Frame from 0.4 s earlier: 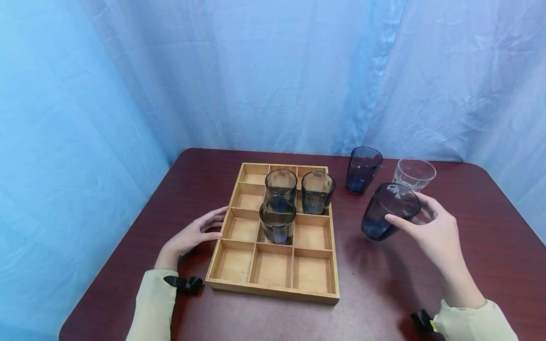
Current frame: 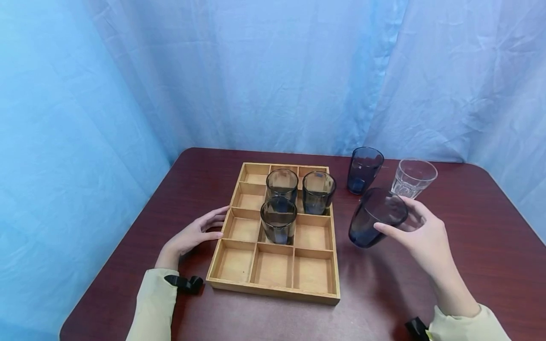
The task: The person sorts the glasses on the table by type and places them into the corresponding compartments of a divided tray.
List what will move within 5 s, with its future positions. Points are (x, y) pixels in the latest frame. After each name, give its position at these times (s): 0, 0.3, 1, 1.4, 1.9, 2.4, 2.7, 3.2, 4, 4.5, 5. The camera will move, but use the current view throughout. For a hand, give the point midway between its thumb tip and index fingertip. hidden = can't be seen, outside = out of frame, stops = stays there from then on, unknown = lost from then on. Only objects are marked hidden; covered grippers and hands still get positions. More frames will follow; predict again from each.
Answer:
dark blue glass: (376, 217) (366, 220) (342, 220) (332, 216) (326, 217) (326, 218) (323, 221) (321, 224) stops
right hand: (387, 208) (376, 212) (351, 211) (341, 207) (334, 208) (334, 209) (332, 211) (328, 215) (328, 215) (339, 204) (356, 189)

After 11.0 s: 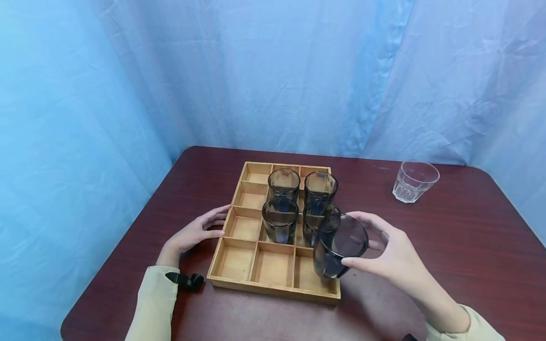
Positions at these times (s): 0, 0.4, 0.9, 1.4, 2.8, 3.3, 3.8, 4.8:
dark blue glass: (339, 246) (310, 250) (288, 249) (284, 247) (275, 256) stops
right hand: (347, 235) (316, 240) (297, 239) (291, 240) (283, 248) (300, 239) (344, 207) (398, 189)

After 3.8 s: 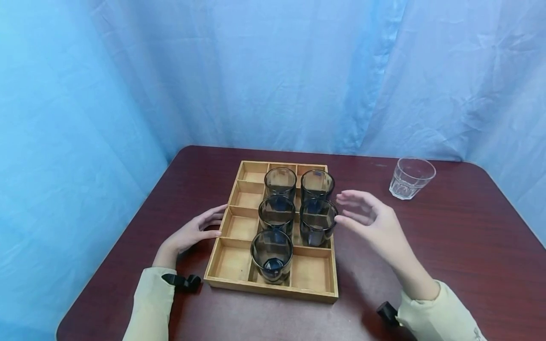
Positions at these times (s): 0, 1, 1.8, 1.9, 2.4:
right hand: (341, 206) (394, 187) (429, 177) (431, 175) unknown

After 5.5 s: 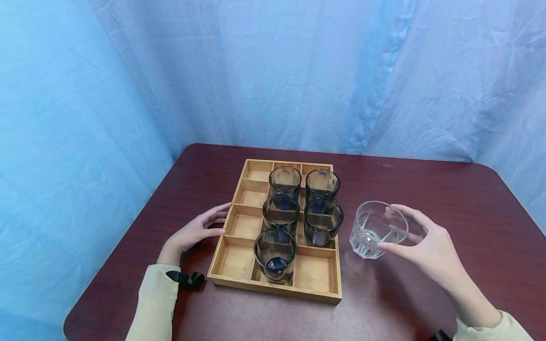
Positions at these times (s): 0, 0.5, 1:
clear faceted glass: (376, 230) (364, 247) hidden
right hand: (387, 224) (373, 242) unknown

